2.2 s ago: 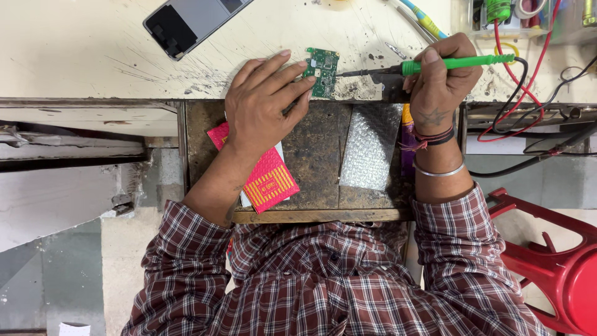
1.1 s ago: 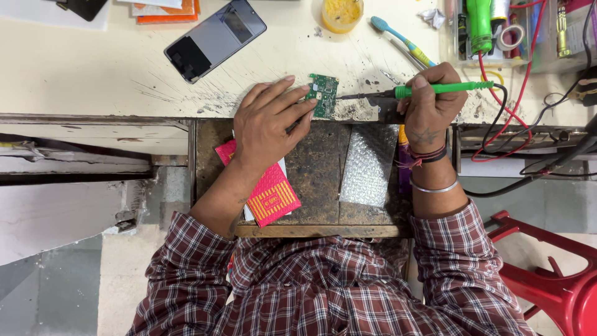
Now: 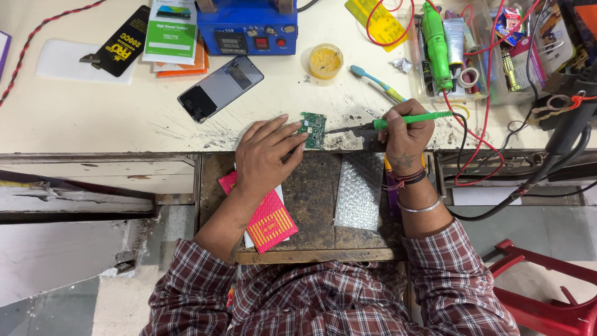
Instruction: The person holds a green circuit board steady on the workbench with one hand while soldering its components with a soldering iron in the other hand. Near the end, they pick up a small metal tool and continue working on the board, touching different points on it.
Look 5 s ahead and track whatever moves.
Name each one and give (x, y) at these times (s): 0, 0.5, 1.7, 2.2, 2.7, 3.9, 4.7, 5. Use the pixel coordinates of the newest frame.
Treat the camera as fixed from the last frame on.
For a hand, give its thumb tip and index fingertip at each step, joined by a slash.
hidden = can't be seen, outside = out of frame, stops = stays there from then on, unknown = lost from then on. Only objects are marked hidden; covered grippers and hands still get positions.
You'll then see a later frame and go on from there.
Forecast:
green soldering iron: (390, 122) (389, 123) (389, 121) (389, 121) (389, 122) (392, 122) (438, 107) (458, 105)
left hand: (301, 143)/(304, 136) (301, 144)/(304, 136) (301, 143)/(303, 134) (301, 143)/(302, 129) (300, 143)/(303, 131) (301, 141)/(303, 131) (298, 133)/(303, 123) (353, 111)/(363, 101)
right hand: (393, 110)/(392, 120) (393, 109)/(392, 121) (392, 109)/(391, 119) (393, 109)/(391, 118) (392, 110)/(391, 120) (395, 110)/(394, 119) (448, 115)/(444, 103) (465, 118)/(466, 102)

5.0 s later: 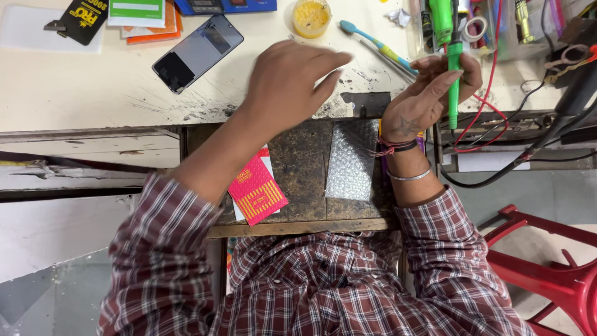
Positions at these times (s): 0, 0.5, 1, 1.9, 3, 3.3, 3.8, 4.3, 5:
green soldering iron: (454, 62) (459, 59) (459, 62) (441, 62) (421, 61) (398, 75) (375, 79) (377, 72) (378, 78)
green circuit board: (298, 100) (298, 100) (298, 100) (298, 100) (294, 77) stops
metal tweezers: (388, 61) (388, 61) (376, 55) (232, 73) (270, 61) (262, 72) (266, 75) (267, 60) (267, 66)
blue and yellow toothbrush: (387, 51) (403, 53) (394, 42) (386, 40) stops
left hand: (334, 73)/(344, 60) (385, 46)/(390, 46) (350, 45)/(357, 37) (231, 70)/(232, 67) (285, 65)/(278, 58) (278, 74)/(269, 72) (284, 79)/(275, 73) (287, 65)/(277, 60) (286, 70)/(276, 65)
right hand: (460, 76)/(463, 57) (470, 72)/(471, 52) (474, 73)/(472, 54) (454, 76)/(449, 56) (433, 65)/(424, 48) (410, 67)/(398, 64) (377, 68)/(371, 73) (382, 63)/(373, 62) (373, 71)/(372, 74)

